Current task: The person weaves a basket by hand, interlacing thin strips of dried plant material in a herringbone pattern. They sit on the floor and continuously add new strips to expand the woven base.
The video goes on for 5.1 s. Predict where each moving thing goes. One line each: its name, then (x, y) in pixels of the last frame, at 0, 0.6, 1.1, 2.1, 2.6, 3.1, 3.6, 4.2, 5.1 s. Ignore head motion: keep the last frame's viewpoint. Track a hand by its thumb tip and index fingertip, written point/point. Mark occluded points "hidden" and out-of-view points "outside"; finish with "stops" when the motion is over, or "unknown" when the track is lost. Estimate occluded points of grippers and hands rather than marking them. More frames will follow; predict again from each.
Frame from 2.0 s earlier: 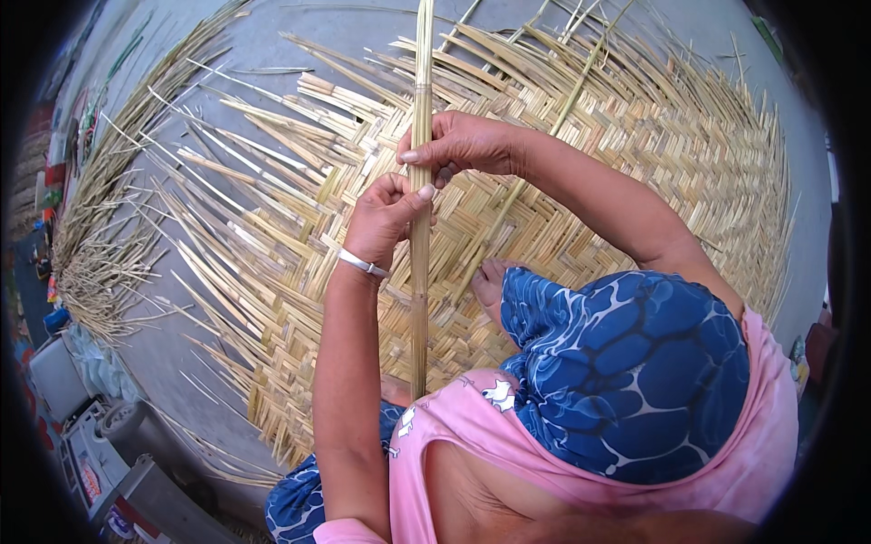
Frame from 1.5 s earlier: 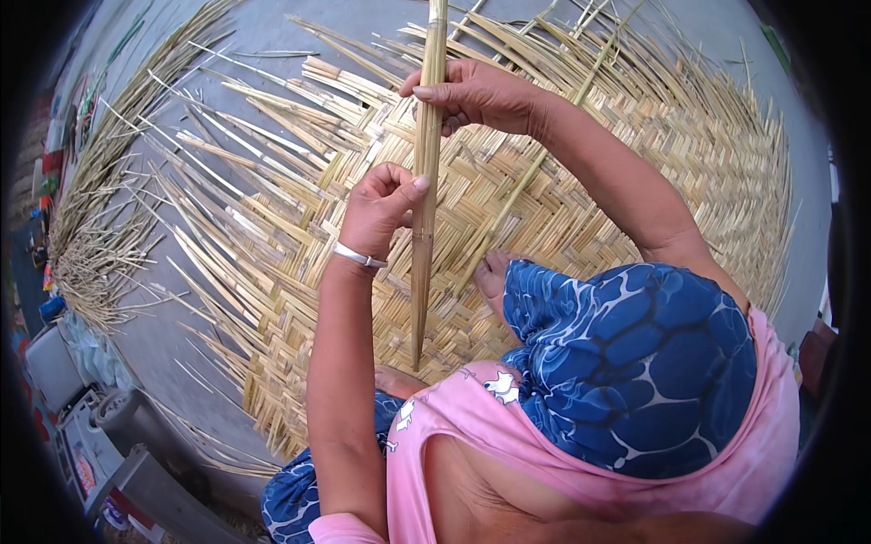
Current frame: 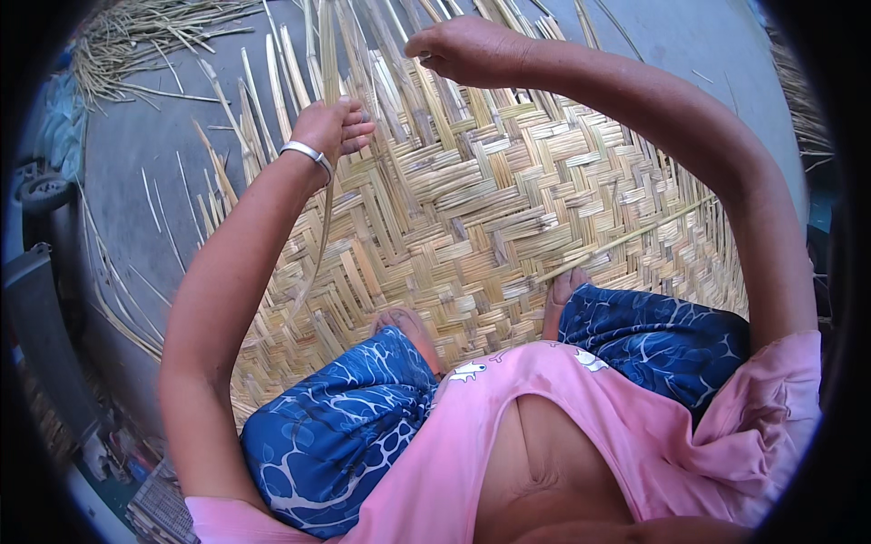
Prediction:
long flattened reed strip: (329, 95) (336, 46) (319, 48) (325, 70) (317, 63) (318, 58) (336, 92) (335, 102) (387, 129)
left hand: (347, 97)/(358, 105) (352, 48)/(352, 42) (332, 45)/(340, 44) (340, 71)/(349, 72) (340, 57)/(343, 61) (338, 48)/(335, 49) (349, 47)/(370, 45) (359, 85)/(362, 90) (364, 128)/(353, 136)
right hand: (422, 62)/(414, 51) (398, 56)/(389, 34) (360, 42)/(382, 39) (348, 24)/(350, 35) (345, 22)/(348, 24) (350, 21)/(348, 21) outside/(342, 12) outside (412, 71)/(413, 66)

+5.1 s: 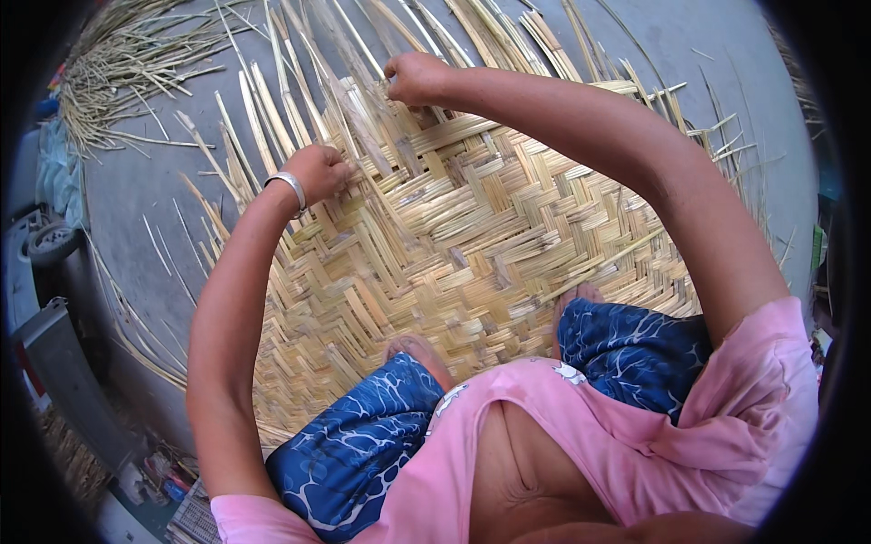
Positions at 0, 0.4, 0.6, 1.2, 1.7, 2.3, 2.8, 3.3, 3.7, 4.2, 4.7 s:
long flattened reed strip: (374, 158) (368, 164) (368, 169) (398, 157) (402, 151) (395, 157) (386, 158) (381, 168) (381, 168) (367, 172) (353, 184)
left hand: (350, 161)/(341, 169) (359, 111)/(349, 119) (354, 135)/(339, 148) (345, 180)/(329, 185) (343, 183)/(329, 191) (313, 197)/(301, 212) (333, 183)/(321, 194) (350, 184)/(337, 194) (350, 188)/(331, 192) (453, 141)/(444, 132) (427, 119)/(423, 132)
right hand: (391, 93)/(392, 86) (406, 115)/(417, 118) (418, 117)/(423, 115) (437, 129)/(444, 123) (490, 105)/(495, 104) (455, 127)/(470, 119) (441, 132)/(463, 118) (440, 135)/(465, 123) (439, 140)/(461, 125) (486, 124)/(486, 115) (438, 83)/(435, 71)

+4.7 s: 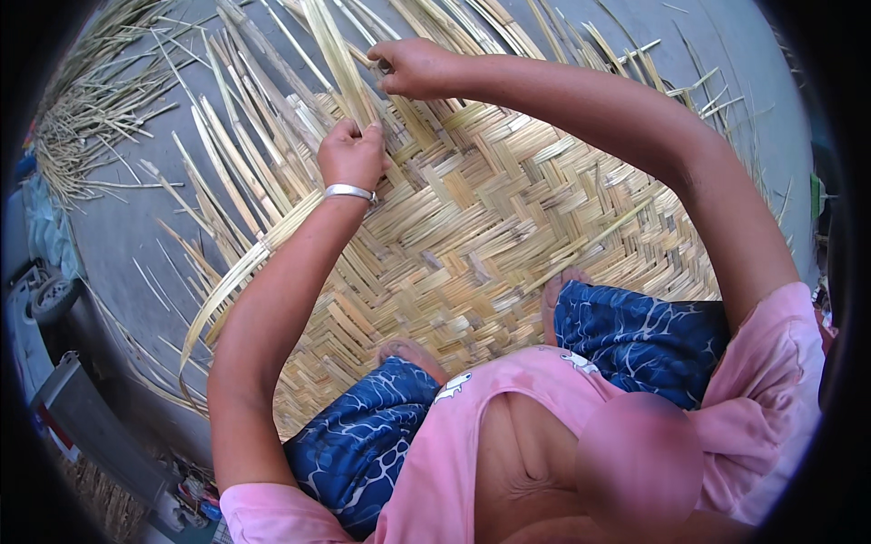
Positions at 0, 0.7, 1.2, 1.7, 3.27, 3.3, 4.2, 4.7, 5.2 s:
long flattened reed strip: (313, 204) (314, 207) (312, 205) (313, 207) (359, 157) (361, 155) (317, 199) stops
left hand: (377, 123)/(376, 136) (371, 123)/(371, 134) (390, 141)/(387, 132) (376, 141)/(368, 121) (442, 120)/(433, 97) (444, 120)/(432, 103) (433, 99)/(419, 106) (429, 98)/(416, 107) (423, 100)/(413, 110)
right hand: (383, 81)/(379, 68) (358, 81)/(365, 82) (362, 73)/(361, 74) (473, 93)/(461, 88) (491, 83)/(490, 75) (493, 84)/(491, 76) (445, 34)/(428, 17) (447, 39)/(434, 36) (424, 65)/(427, 39)

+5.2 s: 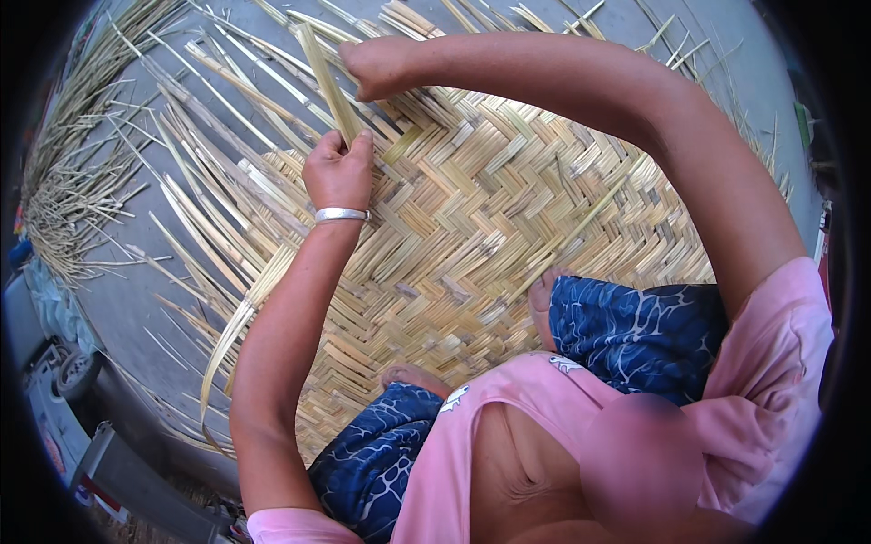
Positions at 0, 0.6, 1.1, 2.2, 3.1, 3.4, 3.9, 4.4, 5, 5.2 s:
long flattened reed strip: (288, 253) (290, 256) (291, 228) (292, 251) (312, 212) (305, 216) (286, 242) (289, 248) stops
left hand: (365, 132)/(360, 143) (382, 130)/(380, 131) (382, 126)/(376, 137) (400, 182)/(386, 144) (448, 99)/(433, 91) (450, 99)/(428, 95) (436, 81)/(421, 88) (417, 79)/(405, 87) (432, 95)/(424, 82) (436, 113)/(427, 78)
right hand: (360, 94)/(359, 65) (346, 70)/(351, 77) (415, 63)/(400, 58) (422, 103)/(444, 87) (449, 59)/(462, 61) (416, 11)/(439, 12) (402, 49)/(393, 30) (403, 42)/(398, 22) (413, 43)/(404, 26) (419, 45)/(409, 31)

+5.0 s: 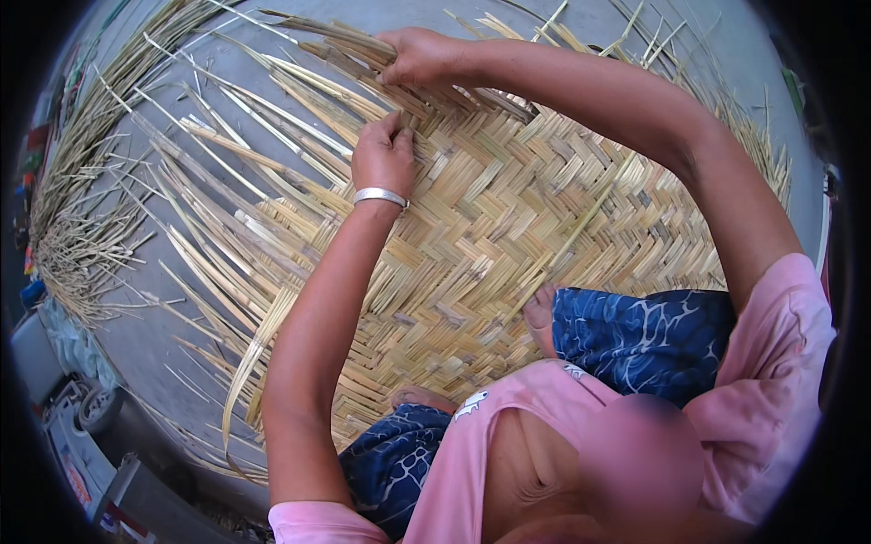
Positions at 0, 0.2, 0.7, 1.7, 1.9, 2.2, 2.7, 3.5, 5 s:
long flattened reed strip: (293, 288) (293, 289) (292, 292) (209, 392) (208, 387) (255, 347) (249, 359) (283, 425) (278, 362)
left hand: (406, 129)/(397, 116) (412, 147)/(398, 114) (443, 158)/(418, 126) (178, 422)/(172, 412) (185, 416)/(182, 405) (236, 375)/(243, 374) (231, 413)/(232, 410) (200, 450)/(208, 431) (177, 405)/(185, 394)
right hand: (379, 82)/(369, 64) (387, 80)/(378, 66) (410, 95)/(399, 68) (369, 233)/(328, 215) (365, 230)/(327, 214) (377, 229)/(330, 211) (387, 227)/(330, 208) (157, 448)/(170, 434) (163, 376)/(180, 357)

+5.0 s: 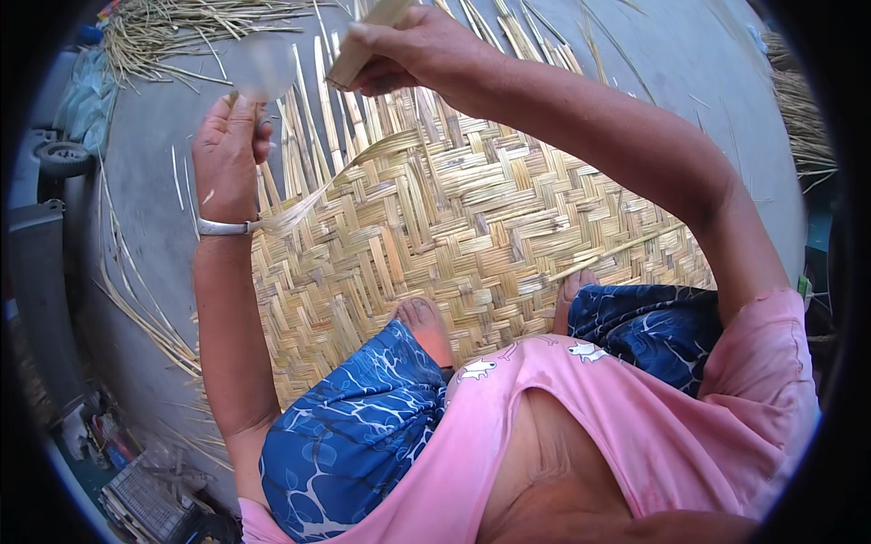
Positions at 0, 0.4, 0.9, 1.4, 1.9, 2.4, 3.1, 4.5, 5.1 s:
long flattened reed strip: (316, 197) (334, 159) stops
short flattened reed piece: (367, 34) (438, 43) (483, 119) (520, 159) (498, 164) (453, 146) (467, 157) (444, 148) (421, 152)
left hand: (254, 93)/(270, 97) (230, 65)/(167, 32) (432, 177)/(440, 160) (422, 191)/(416, 186) (425, 197)/(420, 197) (428, 198)/(424, 198) (430, 191)/(421, 189) (422, 202)/(411, 196) (421, 193)/(416, 189)
right hand: (345, 30)/(340, 54) (402, 95)/(405, 116) (485, 208)/(495, 216) (525, 218)/(534, 230) (512, 235)/(523, 236) (485, 222)/(492, 220) (485, 220)/(497, 219) (439, 195)/(437, 192) (439, 205)/(428, 199)

